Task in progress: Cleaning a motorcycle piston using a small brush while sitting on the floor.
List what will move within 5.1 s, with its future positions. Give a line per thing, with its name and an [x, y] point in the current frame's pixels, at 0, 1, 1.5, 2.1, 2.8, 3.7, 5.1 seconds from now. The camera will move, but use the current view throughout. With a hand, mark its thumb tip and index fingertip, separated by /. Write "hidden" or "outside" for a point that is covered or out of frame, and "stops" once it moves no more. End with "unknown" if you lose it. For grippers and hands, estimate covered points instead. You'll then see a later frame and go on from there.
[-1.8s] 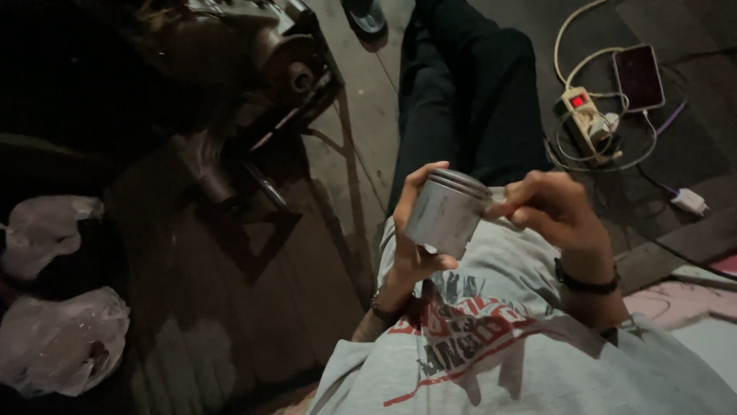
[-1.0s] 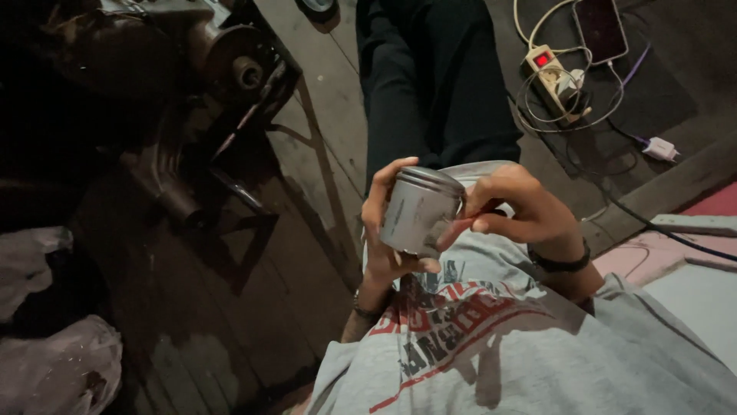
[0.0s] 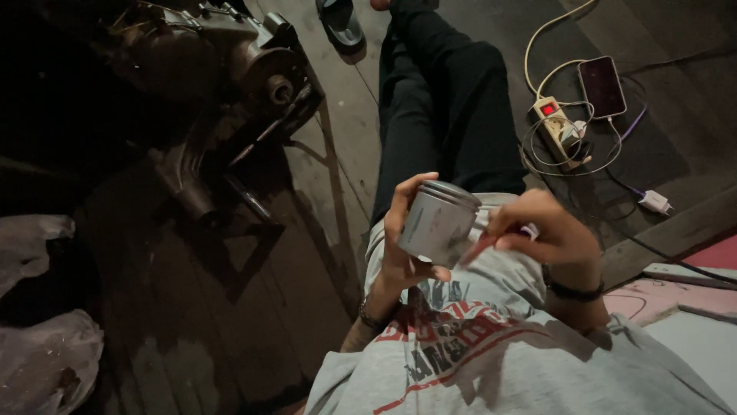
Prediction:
silver motorcycle piston: [439, 222] [446, 215] [430, 218] [430, 217] [441, 209] [441, 201] [423, 197]
small red-handled brush: [476, 249] [487, 210] [490, 194] [491, 198] [494, 197] [488, 202] [477, 193]
left hand: [454, 291]/[437, 174] [477, 271]/[435, 162] [450, 277]/[419, 167] [439, 275]/[415, 169] [465, 245]/[404, 166] [453, 223]/[444, 201] [441, 231]/[407, 184]
right hand: [496, 242]/[491, 243] [499, 211]/[492, 196] [503, 189]/[497, 180] [509, 194]/[507, 186] [506, 198]/[510, 188] [495, 215]/[503, 202] [488, 215]/[495, 202]

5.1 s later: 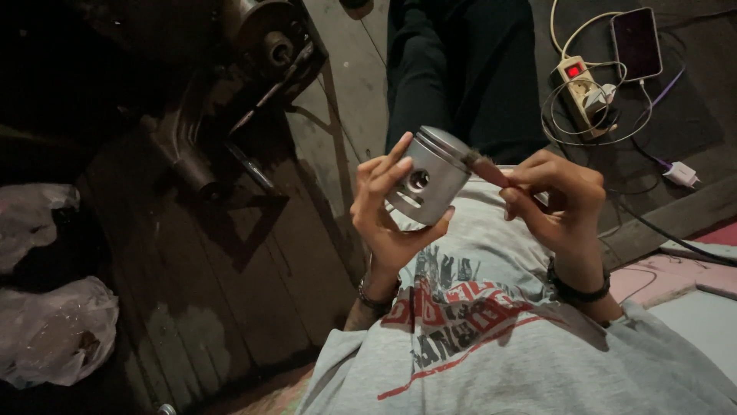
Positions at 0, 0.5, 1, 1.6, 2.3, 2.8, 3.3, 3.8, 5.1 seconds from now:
silver motorcycle piston: [430, 175] [416, 169] [413, 183] [445, 223] [436, 225] [434, 220] [423, 216] [430, 218] [453, 193]
small red-handled brush: [488, 171] [478, 174] [475, 169] [500, 200] [493, 214] [489, 222] [477, 229] [487, 198] [561, 77]
left hand: [448, 211]/[412, 161] [419, 206]/[396, 141] [393, 224]/[403, 151] [414, 261]/[427, 174] [400, 252]/[435, 174] [403, 235]/[434, 169] [398, 221]/[426, 167] [392, 255]/[417, 156] [431, 225]/[431, 170]
right hand: [500, 194]/[508, 181] [489, 181]/[492, 179] [491, 175]/[491, 171] [514, 185]/[487, 184] [505, 195]/[486, 195] [503, 200]/[491, 199] [489, 217]/[482, 213] [482, 205]/[479, 209] [553, 75]/[547, 60]

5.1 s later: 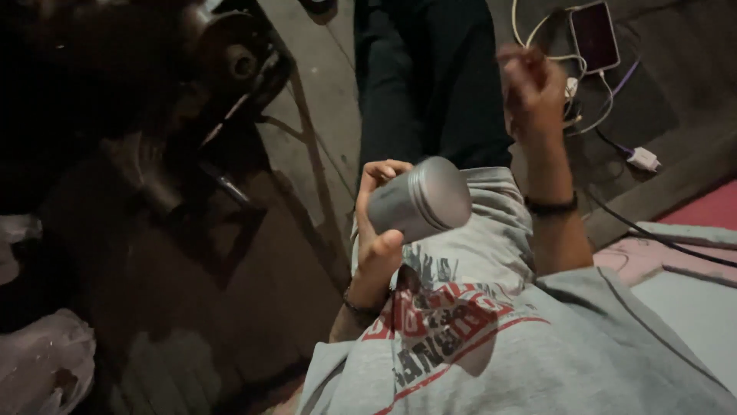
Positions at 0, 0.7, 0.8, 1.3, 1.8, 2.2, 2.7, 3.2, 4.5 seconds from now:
silver motorcycle piston: [419, 201] [418, 162] [424, 155] [424, 158] [447, 153] [398, 160] [396, 153] [405, 159] [409, 154]
small red-handled brush: [518, 74] [594, 42] [584, 43] [588, 30] [481, 70] [447, 152] [422, 193] [453, 135] [449, 131]
left hand: [398, 236]/[397, 178] [381, 167]/[408, 141] [387, 164]/[413, 143] [391, 164]/[407, 146] [432, 173]/[446, 125] [372, 177]/[392, 140] [375, 180]/[380, 107] [381, 195]/[393, 104] [438, 204]/[377, 108]
right hand: [511, 73]/[504, 58] [591, 61]/[600, 45] [587, 61]/[597, 41] [587, 33]/[602, 4] [472, 68]/[484, 22] [479, 140]/[468, 135] [450, 164]/[448, 172] [466, 132]/[463, 131] [473, 138]/[479, 146]

